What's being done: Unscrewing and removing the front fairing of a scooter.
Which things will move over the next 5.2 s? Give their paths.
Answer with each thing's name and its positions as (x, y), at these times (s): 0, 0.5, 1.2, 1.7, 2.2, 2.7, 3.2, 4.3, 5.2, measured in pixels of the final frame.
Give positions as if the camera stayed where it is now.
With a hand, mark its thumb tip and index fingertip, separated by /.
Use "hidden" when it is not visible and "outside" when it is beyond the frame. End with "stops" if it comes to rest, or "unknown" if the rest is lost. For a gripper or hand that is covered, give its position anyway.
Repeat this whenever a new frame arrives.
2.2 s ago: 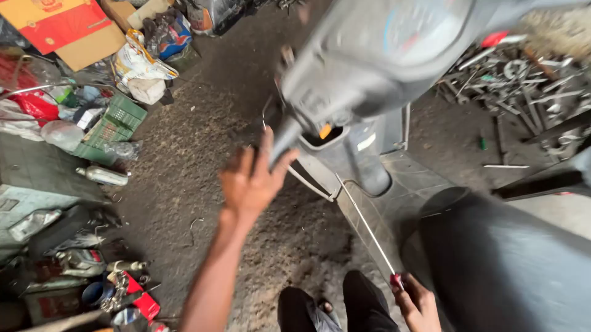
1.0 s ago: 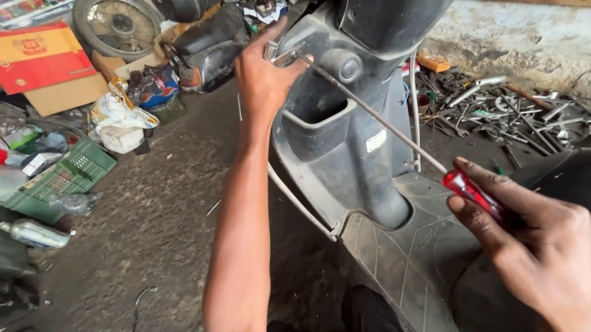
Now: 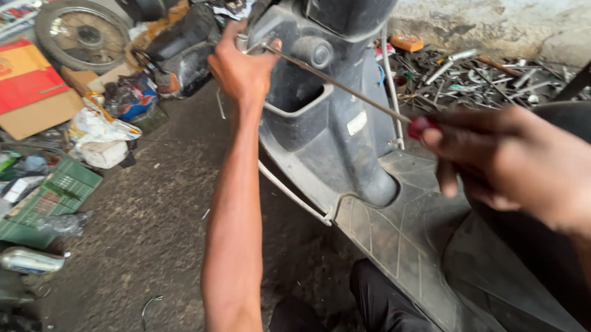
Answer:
long red-handled screwdriver: (379, 106) (374, 105) (385, 101) (392, 99) (401, 100) (413, 108) (398, 93) (420, 82) (421, 101)
left hand: (279, 41)/(247, 19) (278, 46)/(247, 24) (278, 48)/(255, 36) (279, 49)/(251, 38) (280, 49)/(255, 39) (281, 47)/(254, 35) (279, 48)/(251, 35) (283, 51)/(255, 34) (282, 52)/(253, 35)
right hand: (434, 133)/(422, 135) (438, 162)/(416, 118) (464, 157)/(427, 118) (455, 144)/(442, 105) (454, 142)/(453, 128) (446, 146)/(428, 105) (462, 144)/(460, 110) (487, 114)/(485, 86) (469, 132)/(481, 149)

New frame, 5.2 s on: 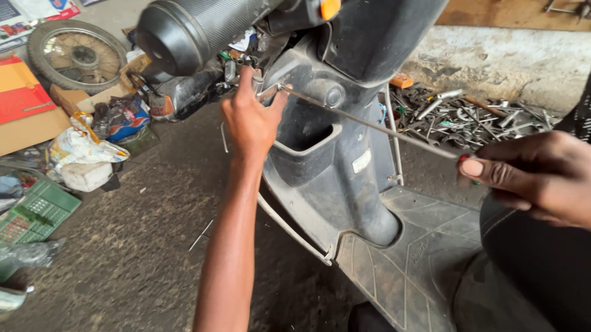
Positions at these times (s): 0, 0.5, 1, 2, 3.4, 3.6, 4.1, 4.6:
long red-handled screwdriver: (420, 144) (425, 141) (432, 125) (425, 137) (432, 125) (436, 144) (432, 130) (389, 132)
left hand: (287, 90)/(260, 71) (287, 87)/(260, 70) (289, 89)/(261, 63) (290, 91)/(264, 72) (291, 89)/(264, 71) (291, 91)/(264, 69) (292, 89)/(265, 68) (253, 112)/(243, 121)
right hand: (468, 178)/(478, 194) (479, 170)/(483, 169) (502, 163)/(502, 166) (485, 178)/(496, 145) (481, 168)/(481, 135) (483, 171)/(483, 178) (499, 175)/(486, 153) (490, 178)/(475, 150)

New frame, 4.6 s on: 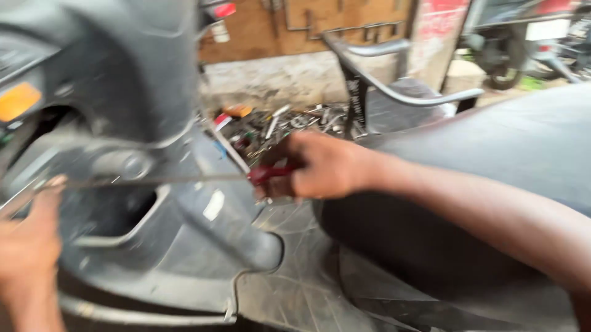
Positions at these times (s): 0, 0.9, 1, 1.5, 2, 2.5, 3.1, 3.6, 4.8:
long red-handled screwdriver: (189, 179) (223, 158) (227, 153) (243, 148) (249, 151) (249, 150) (247, 156) (249, 154) (232, 141)
left hand: (54, 205)/(48, 219) (76, 177)/(25, 168) (80, 176)/(22, 161) (81, 173)/(34, 166) (81, 176)/(34, 171) (84, 176)/(32, 166) (85, 175)/(36, 169) (81, 175)/(35, 171) (81, 175)/(32, 175)
right hand: (285, 181)/(266, 165) (288, 154)/(261, 140) (293, 154)/(274, 134) (297, 141)/(286, 130) (306, 149)/(297, 136) (306, 153)/(299, 141) (296, 163)/(289, 145) (298, 162)/(295, 152) (287, 152)/(280, 136)

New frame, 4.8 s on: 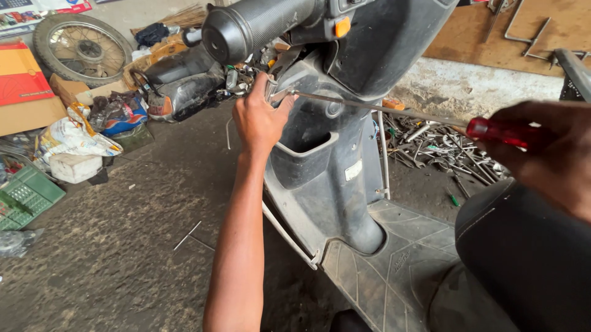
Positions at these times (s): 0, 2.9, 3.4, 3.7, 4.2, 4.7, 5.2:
long red-handled screwdriver: (425, 116) hidden hidden hidden (419, 191) (432, 187) (496, 139)
small metal screw: (293, 92) hidden (338, 243) (337, 256) (339, 282) stops
left hand: (295, 95)/(272, 81) (289, 103)/(285, 103) (340, 245)/(331, 246) (340, 254)/(325, 243) (285, 214)/(266, 201) (250, 197)/(247, 185) (240, 188)/(246, 190)

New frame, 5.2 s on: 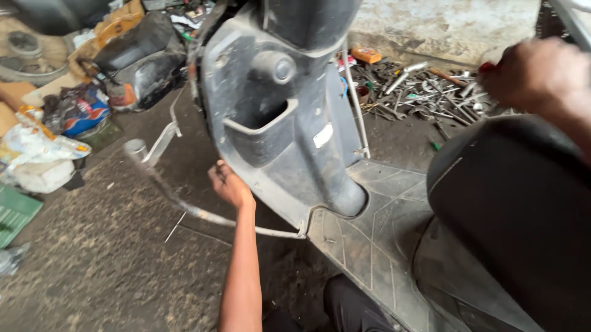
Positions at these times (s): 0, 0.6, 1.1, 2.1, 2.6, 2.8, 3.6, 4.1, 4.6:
long red-handled screwdriver: (480, 69) (438, 59) (449, 55) (453, 9) (447, 7) (451, 6) (450, 5) outside (457, 6)
left hand: (223, 162)/(229, 162) (240, 152)/(229, 155) (235, 162)/(217, 162) (240, 169)/(223, 161) (237, 171)/(216, 172) stops
right hand: (480, 78)/(507, 80) (466, 72)/(491, 88) (469, 71)/(483, 75) (501, 28)/(505, 12) (497, 28)/(515, 36) (497, 24)/(500, 20) (494, 24)/(501, 24) (495, 1)/outside (500, 15)/(515, 3)

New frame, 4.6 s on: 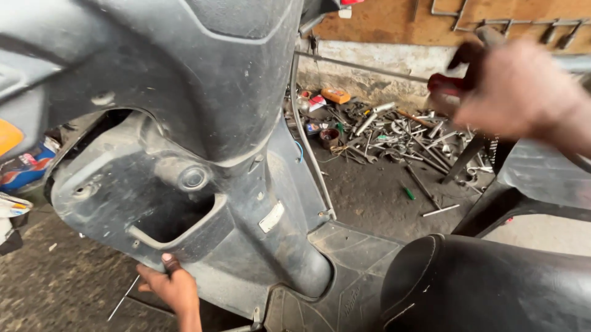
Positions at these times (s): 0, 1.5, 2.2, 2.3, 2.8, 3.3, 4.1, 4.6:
long red-handled screwdriver: (397, 75) (390, 58) (385, 75) (387, 81) (393, 71) (383, 79) (392, 62) (387, 70)
right hand: (444, 89)/(460, 73) (443, 90)/(422, 60) (427, 95)/(442, 100) (430, 100)/(429, 105) (441, 89)/(440, 92) (435, 94)/(444, 83) (439, 83)/(460, 83) (435, 98)/(436, 99)

